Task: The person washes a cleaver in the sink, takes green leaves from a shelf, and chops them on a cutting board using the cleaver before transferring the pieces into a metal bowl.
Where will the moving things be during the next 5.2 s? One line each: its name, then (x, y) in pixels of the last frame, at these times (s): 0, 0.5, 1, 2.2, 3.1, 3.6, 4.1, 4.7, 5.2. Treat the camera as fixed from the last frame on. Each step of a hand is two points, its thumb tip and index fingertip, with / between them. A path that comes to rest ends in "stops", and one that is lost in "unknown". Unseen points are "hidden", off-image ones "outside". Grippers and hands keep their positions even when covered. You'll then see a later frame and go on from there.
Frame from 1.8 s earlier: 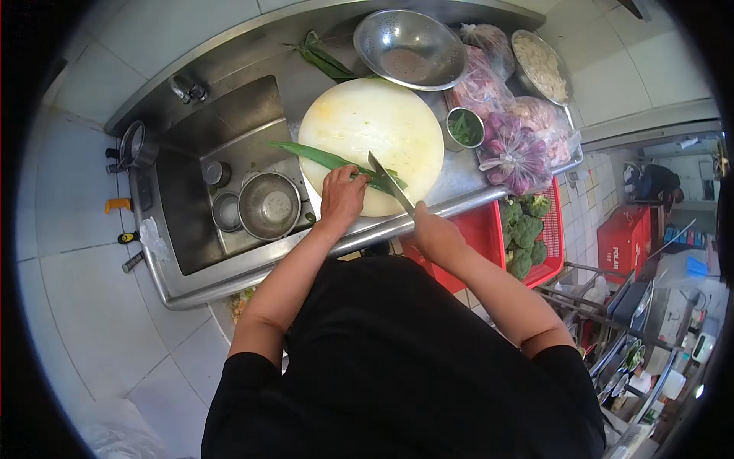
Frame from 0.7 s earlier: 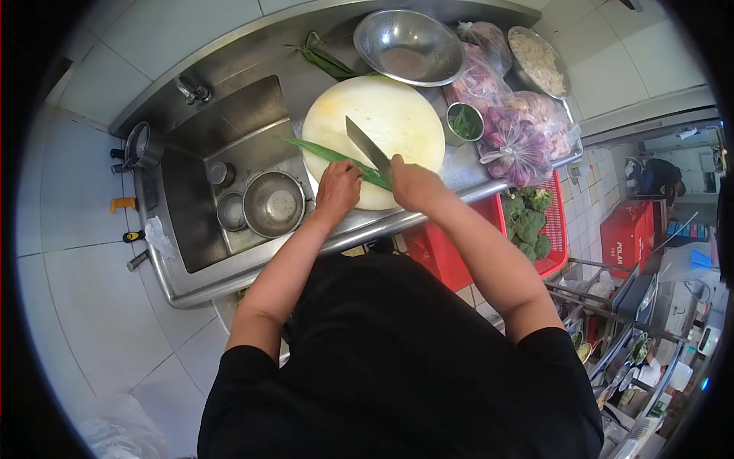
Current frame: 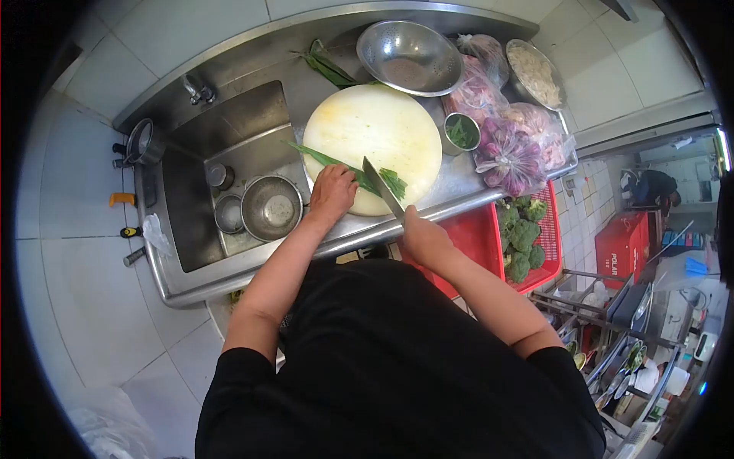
steel cleaver: (384, 190) (382, 188) (376, 185) (366, 170) (361, 164) (392, 212) (433, 189) (405, 208) (515, 174)
long green leaf: (338, 165) (341, 172) (343, 174) (350, 181) (356, 186) (354, 185) (381, 185) (390, 164) hidden
left hand: (356, 184)/(354, 177) (359, 189)/(361, 184) (354, 187)/(353, 182) (348, 184)/(347, 181) (352, 190)/(353, 187) (344, 185)/(344, 183) (242, 287)/(238, 279) (396, 169)/(392, 155) (478, 123)/(477, 118)
right hand: (412, 225)/(414, 218) (409, 224)/(410, 213) (403, 219)/(405, 213) (396, 203)/(396, 193) (392, 199)/(393, 191) (421, 242)/(426, 234) (449, 215)/(450, 215) (414, 225)/(412, 226) (515, 200)/(513, 204)

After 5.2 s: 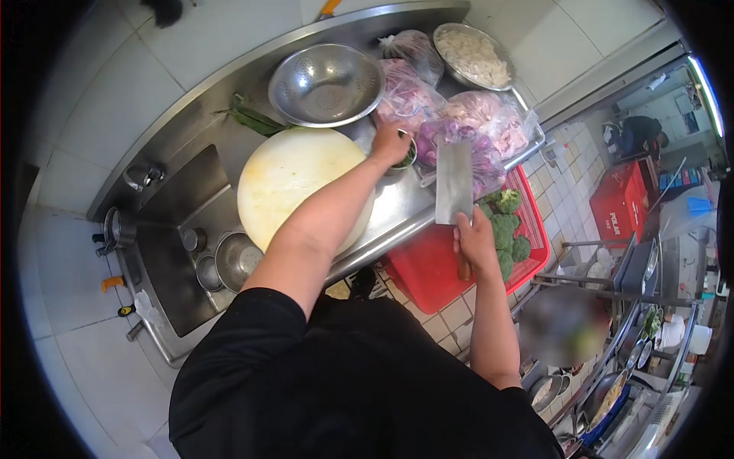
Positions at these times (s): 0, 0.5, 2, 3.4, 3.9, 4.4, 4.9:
steel cleaver: (454, 185) (471, 242) (384, 236) (294, 219) (289, 218) (289, 222) (294, 229)
long green leaf: (255, 118) (255, 118) (270, 222) (273, 224) (272, 226) (276, 228) (277, 227)
small metal cup of chopped greens: (400, 153) (400, 181) (398, 192) stops
left hand: (408, 135)/(407, 130) (393, 202)/(397, 201) (281, 241)/(284, 231) (298, 244)/(297, 234) (299, 244)/(300, 240) (286, 240)/(285, 234) (290, 242)/(289, 236)
right hand: (460, 214)/(459, 219) (472, 270)/(470, 270) (406, 272)/(412, 269) (332, 250)/(333, 241) (326, 251)/(327, 241) (323, 248)/(325, 240) (330, 257)/(331, 248)

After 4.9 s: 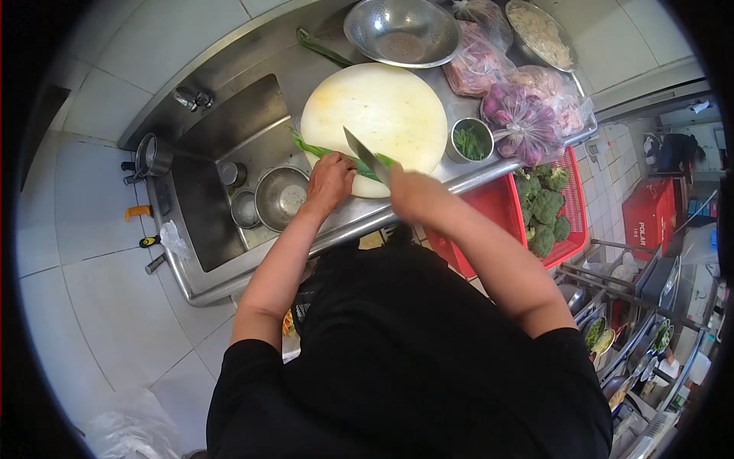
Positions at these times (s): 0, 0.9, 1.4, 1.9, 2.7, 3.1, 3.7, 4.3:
steel cleaver: (367, 156) (360, 151) (394, 154) (371, 164) (376, 171) (373, 168) (381, 173) (398, 164)
left hand: (354, 173)/(353, 167) (359, 177)/(358, 172) (369, 177)/(369, 172) (347, 170)/(347, 164) (354, 171)/(352, 165) (356, 177)/(358, 171) stops
right hand: (403, 189)/(403, 181) (396, 187)/(396, 178) (425, 190)/(427, 183) (412, 200)/(411, 193) (418, 207)/(416, 200) (418, 206)/(419, 199) (423, 209)/(420, 200) (431, 202)/(433, 200)

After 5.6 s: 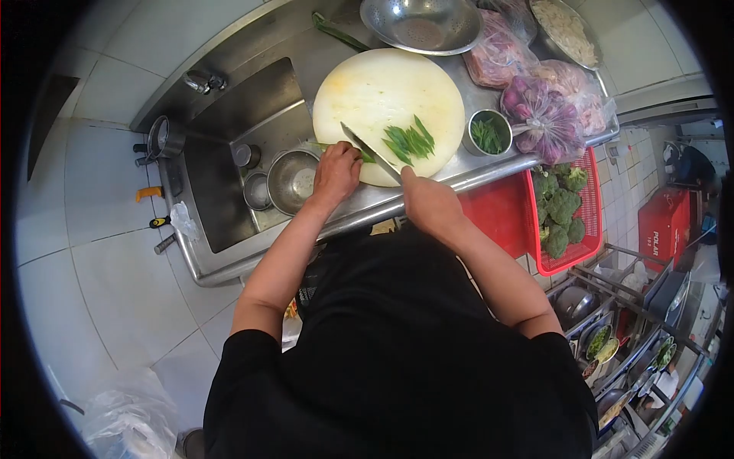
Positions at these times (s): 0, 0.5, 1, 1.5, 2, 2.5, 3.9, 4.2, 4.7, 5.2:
steel cleaver: (372, 154) (416, 164) (465, 151) (442, 157) (499, 162) (548, 193) (487, 165) (446, 162) (414, 150) (390, 147)
long green leaf: (350, 153) (350, 160) (409, 141) (410, 138) hidden hidden hidden hidden hidden hidden
long green leaf: (341, 36) (341, 36) (341, 36) (341, 36) (341, 36) (341, 36) (359, 118) (369, 142) (357, 152) (354, 150)
left hand: (360, 162)/(360, 155) (354, 166)/(354, 159) (260, 267)/(257, 266) (416, 148)/(393, 123) (485, 122)/(489, 109) (425, 67)/(424, 61) (330, 116)/(342, 111) (363, 147)/(370, 137) (379, 173)/(384, 157) (378, 162)/(375, 152)
right hand: (417, 189)/(416, 183) (448, 199)/(453, 193) (481, 185)/(484, 180) (459, 184)/(456, 180) (501, 194)/(496, 191) (547, 229)/(546, 225) (499, 210)/(500, 211) (471, 200)/(473, 194) (444, 187)/(450, 184) (427, 182)/(431, 179)

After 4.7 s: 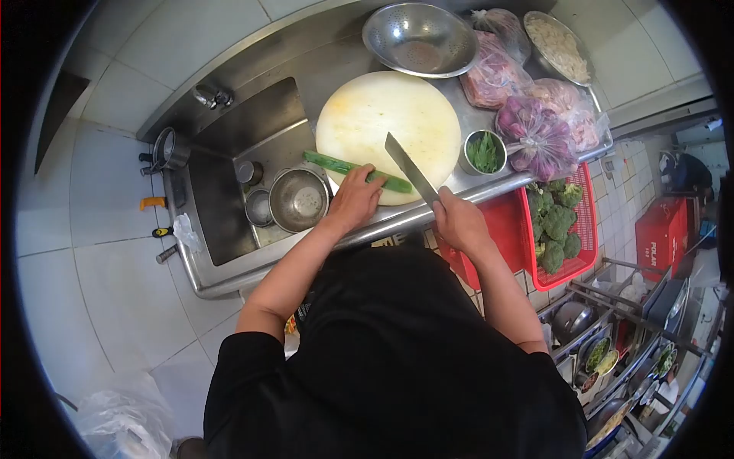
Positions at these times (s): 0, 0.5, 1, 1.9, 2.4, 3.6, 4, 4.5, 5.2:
steel cleaver: (412, 170) (389, 167) (390, 171) (395, 178) (380, 164) (392, 186) (390, 187) (389, 189) (365, 162)
left hand: (378, 192)/(384, 176) (378, 181)/(375, 172) (375, 182)/(371, 172) (377, 188)/(376, 181) (378, 187)/(379, 180) (361, 181)/(361, 175) (365, 184)/(366, 179) (369, 187)/(368, 183) (370, 190)/(369, 184)
right hand: (441, 205)/(447, 202) (424, 200)/(428, 197) (429, 207)/(428, 200) (432, 213)/(431, 206) (420, 202)/(419, 195) (427, 222)/(428, 213) (423, 219)/(424, 210) (424, 220)/(424, 212) (402, 195)/(402, 186)

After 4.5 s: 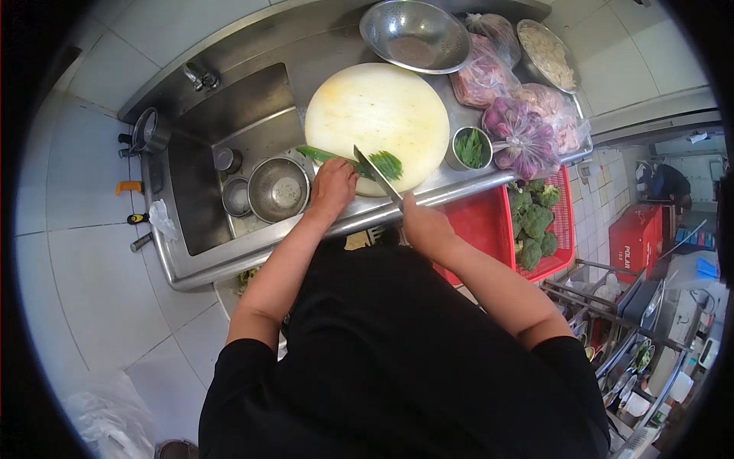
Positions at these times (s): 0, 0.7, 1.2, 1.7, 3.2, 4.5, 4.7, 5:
steel cleaver: (378, 178) (356, 149) (357, 155) (359, 162) (388, 191) (499, 178) (530, 199) (525, 211)
left hand: (357, 176)/(356, 172) (357, 179)/(357, 173) (344, 169)/(345, 166) (349, 175)/(348, 170) (332, 175)/(329, 169) (472, 141)/(478, 125) (479, 149)/(484, 136) (461, 151)/(466, 149)
right hand: (412, 211)/(412, 203) (393, 184)/(392, 175) (393, 187)/(393, 177) (394, 193)/(393, 185) (421, 223)/(426, 214) (503, 209)/(499, 205) (528, 230)/(526, 228) (524, 241)/(522, 243)

